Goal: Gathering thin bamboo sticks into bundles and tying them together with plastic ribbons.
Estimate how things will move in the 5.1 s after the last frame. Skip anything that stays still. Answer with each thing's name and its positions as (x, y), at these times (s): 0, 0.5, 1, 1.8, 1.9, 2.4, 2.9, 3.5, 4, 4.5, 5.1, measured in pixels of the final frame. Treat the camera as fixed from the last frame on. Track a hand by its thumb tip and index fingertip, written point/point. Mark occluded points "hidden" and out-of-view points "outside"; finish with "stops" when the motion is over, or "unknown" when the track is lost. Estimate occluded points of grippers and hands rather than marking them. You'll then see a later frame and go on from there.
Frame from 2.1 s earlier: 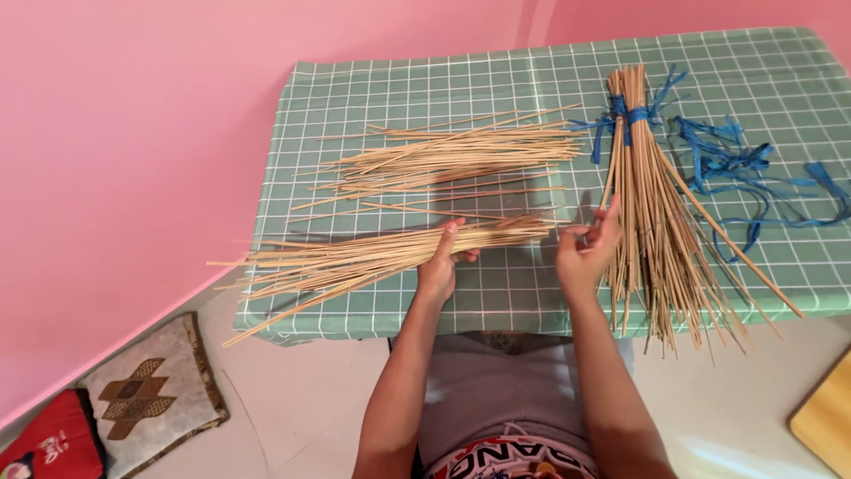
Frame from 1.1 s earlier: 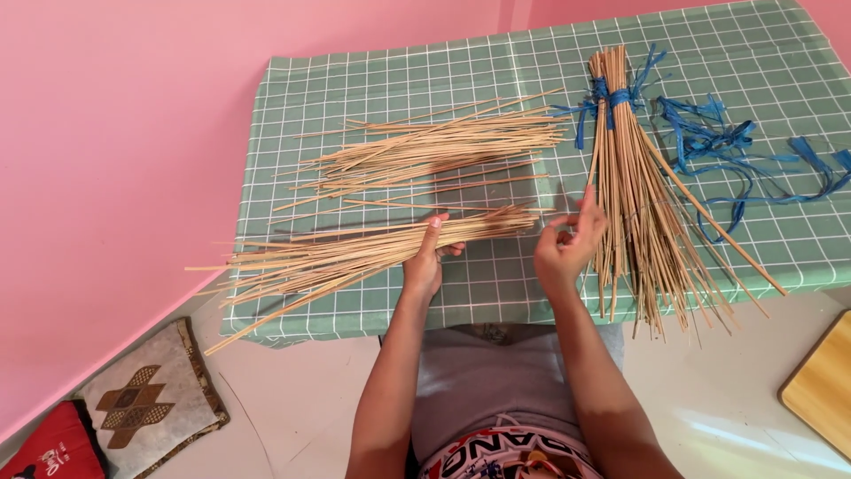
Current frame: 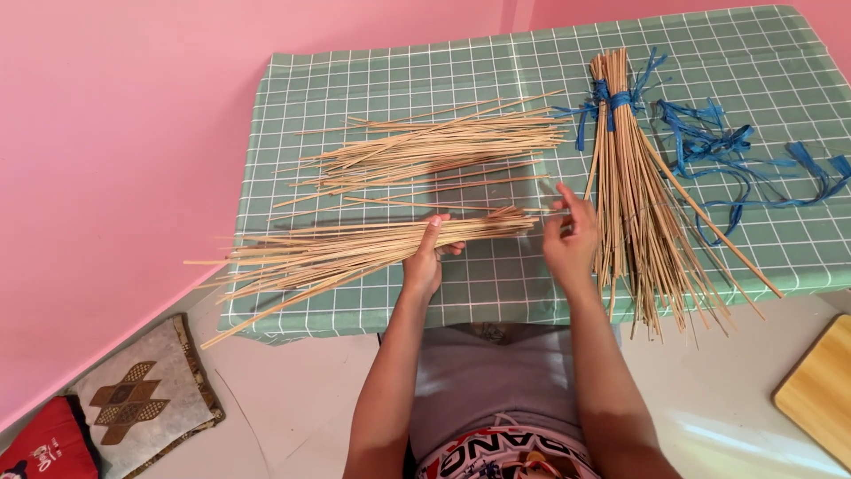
single thin bamboo stick: (439, 206) (444, 203) (415, 201) hidden hidden hidden hidden hidden hidden hidden hidden
few thin bamboo sticks: (448, 188) (448, 188) (448, 188) (448, 188) (448, 188) (448, 188) (448, 188) (441, 178) (429, 222) hidden hidden
right hand: (552, 220)/(555, 186) (549, 201)/(549, 200) (525, 220)/(521, 218) (550, 236)/(566, 187) (549, 239)/(560, 188) (550, 235)/(576, 190) (557, 176)/(544, 163) (541, 170)/(537, 169) (527, 214)/(525, 220) (581, 215)/(622, 171) (544, 236)/(560, 191)

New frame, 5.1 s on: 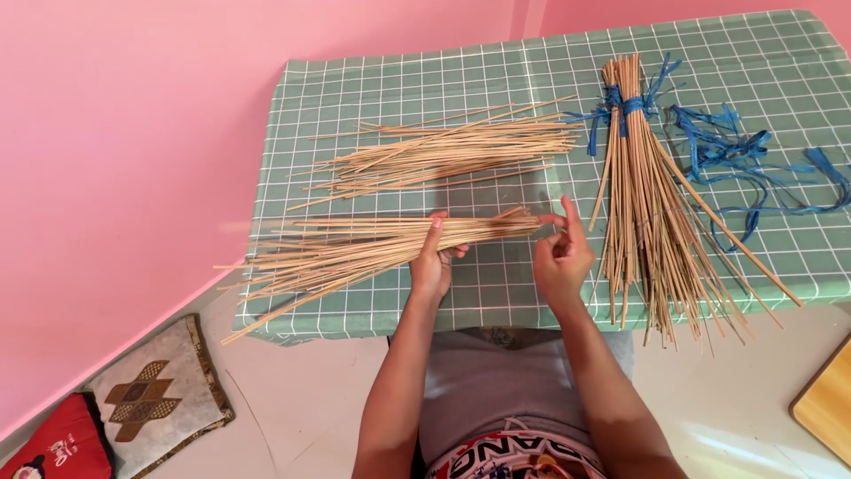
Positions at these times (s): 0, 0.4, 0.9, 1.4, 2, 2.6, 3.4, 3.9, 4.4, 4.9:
bundle of thin bamboo sticks: (386, 246) (384, 246) (383, 246) (370, 247) (369, 243) (371, 243) (367, 250) (358, 251) (359, 250) (377, 254)
blue plastic ribbon: (804, 209) (804, 209) (804, 209) (804, 209) (804, 209) (804, 209) (804, 209) (804, 192) outside (706, 78)
left hand: (436, 222)/(443, 213) (438, 223)/(444, 214) (439, 224)/(446, 223) (435, 223)/(444, 234) (439, 227)/(448, 231) (439, 229)/(451, 237) (431, 231)/(445, 239) (427, 232)/(439, 239) (428, 232)/(440, 239) (435, 229)/(447, 232)
right hand: (553, 240)/(571, 195) (511, 241)/(510, 207) (476, 246)/(477, 230) (472, 254)/(484, 243) (476, 247)/(485, 248) (477, 249)/(486, 250) (561, 218)/(555, 204) (789, 183)/(790, 216) outside (717, 62)/(721, 75)

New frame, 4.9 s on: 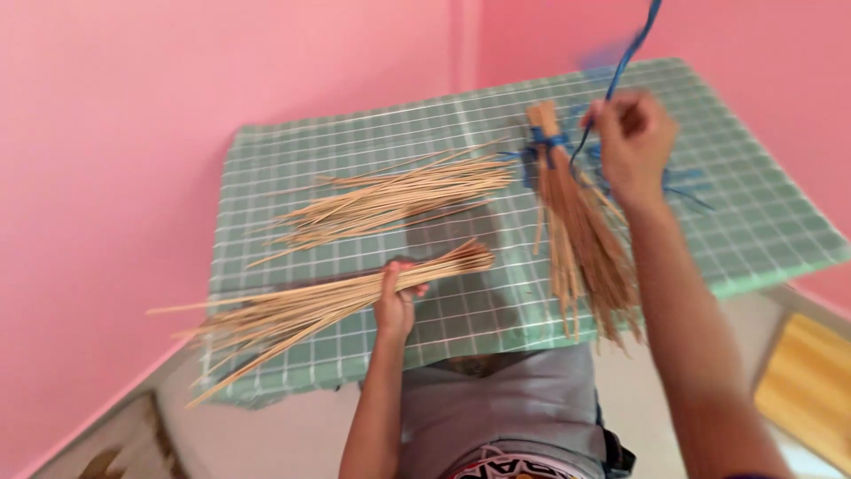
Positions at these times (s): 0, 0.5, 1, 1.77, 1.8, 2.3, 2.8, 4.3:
bundle of thin bamboo sticks: (339, 295) (347, 299) (358, 294) (363, 271) (361, 271) (354, 266) (349, 268) (347, 299)
blue plastic ribbon: (593, 117) (497, 225) (480, 261) (461, 263) (461, 262) (459, 247) (433, 237) (449, 278)
left hand: (393, 265)/(405, 267) (380, 258)/(393, 256) (387, 261)/(400, 259) (414, 239)/(431, 243) (411, 237)/(429, 241) (412, 240)/(433, 243) (380, 236)/(401, 240) (394, 269)/(414, 279)
right hand: (602, 104)/(607, 113) (497, 215)/(493, 214) (472, 245)/(471, 257) (460, 261)/(453, 275) (459, 262)/(450, 271) (471, 225)/(470, 229) (456, 238)/(449, 239) (458, 242)/(447, 240)

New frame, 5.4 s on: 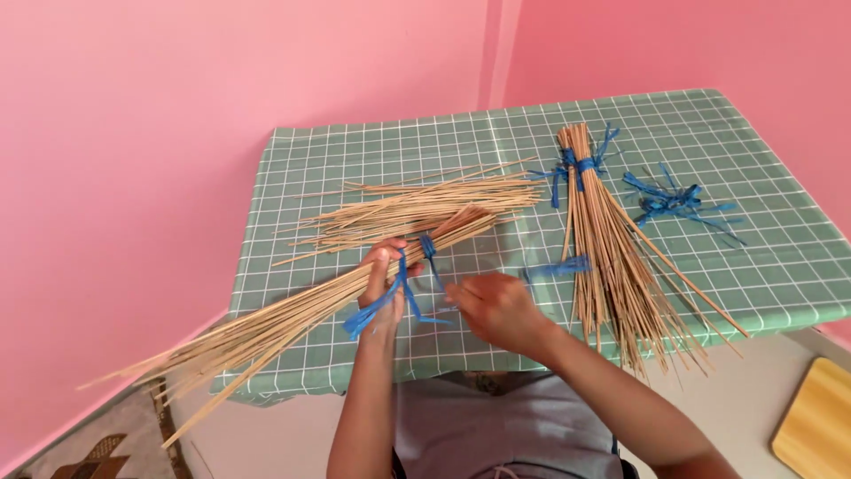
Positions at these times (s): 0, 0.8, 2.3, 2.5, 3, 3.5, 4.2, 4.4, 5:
bundle of thin bamboo sticks: (332, 294) (335, 286) (336, 270) (337, 275) (389, 272) (369, 274) (367, 275) (367, 273) (363, 261)
blue plastic ribbon: (427, 246) (455, 247) (464, 254) (467, 264) (480, 288) (469, 257) (468, 263) (472, 267) (477, 268)
left hand: (384, 249)/(402, 257) (441, 247)/(439, 252) (455, 259)/(440, 256) (464, 273)/(450, 269) (463, 289)/(446, 282) (454, 257)/(439, 260) (452, 255)/(441, 257) (463, 258)/(452, 259) (464, 265)/(460, 260)
right hand: (461, 292)/(445, 284) (474, 266)/(476, 270) (473, 272)/(465, 268) (473, 256)/(483, 259) (482, 268)/(475, 267) (468, 293)/(456, 278) (488, 276)/(469, 264) (485, 266)/(481, 268) (482, 254)/(477, 253)

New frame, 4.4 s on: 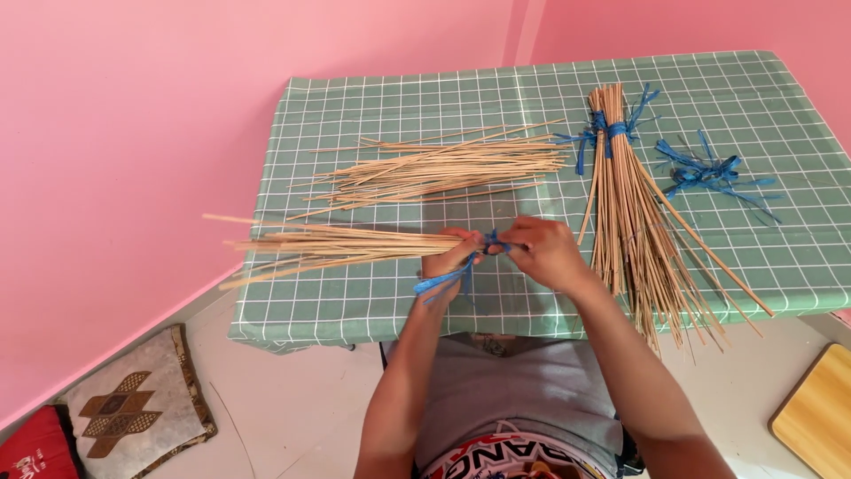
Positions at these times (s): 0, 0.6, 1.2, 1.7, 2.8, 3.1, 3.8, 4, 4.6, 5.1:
bundle of thin bamboo sticks: (379, 245) (376, 232) (384, 227) (387, 231) (382, 246) stops
blue plastic ribbon: (488, 243) (492, 245) (483, 244) (482, 245) (472, 249) (470, 247) (469, 249) (469, 251) (474, 254) (476, 249)
right hand: (502, 243)/(497, 245) (499, 231)/(494, 229) (487, 227)/(503, 219) (486, 238)/(487, 225) (480, 243)/(474, 233) (482, 246)/(476, 238) (475, 242)/(469, 238) (480, 246)/(477, 245) (483, 245)/(482, 249) (481, 247)/(481, 232)

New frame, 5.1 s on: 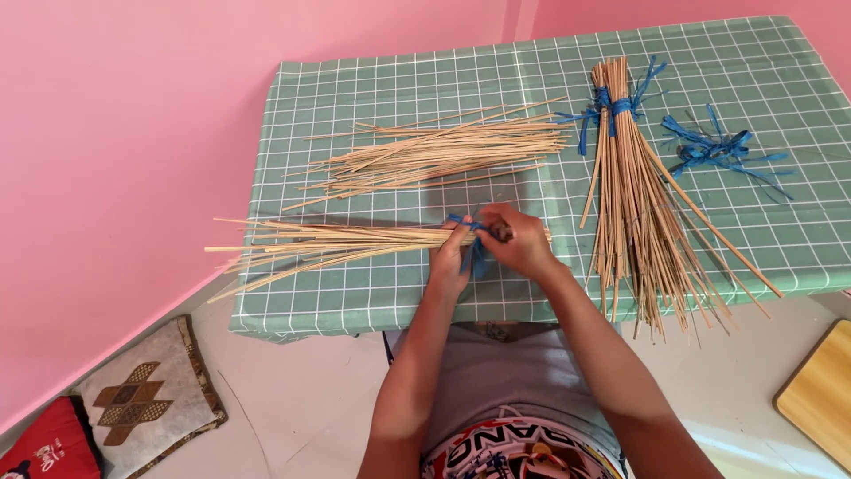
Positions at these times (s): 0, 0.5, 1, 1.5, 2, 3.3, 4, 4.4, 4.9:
right hand: (478, 234)/(478, 219) (475, 223)/(472, 215) (481, 229)/(475, 223) (475, 222)/(472, 211) (485, 231)/(478, 221) (494, 238)/(500, 232) (507, 229)/(501, 221) (517, 237)/(514, 239) (521, 245)/(514, 248)

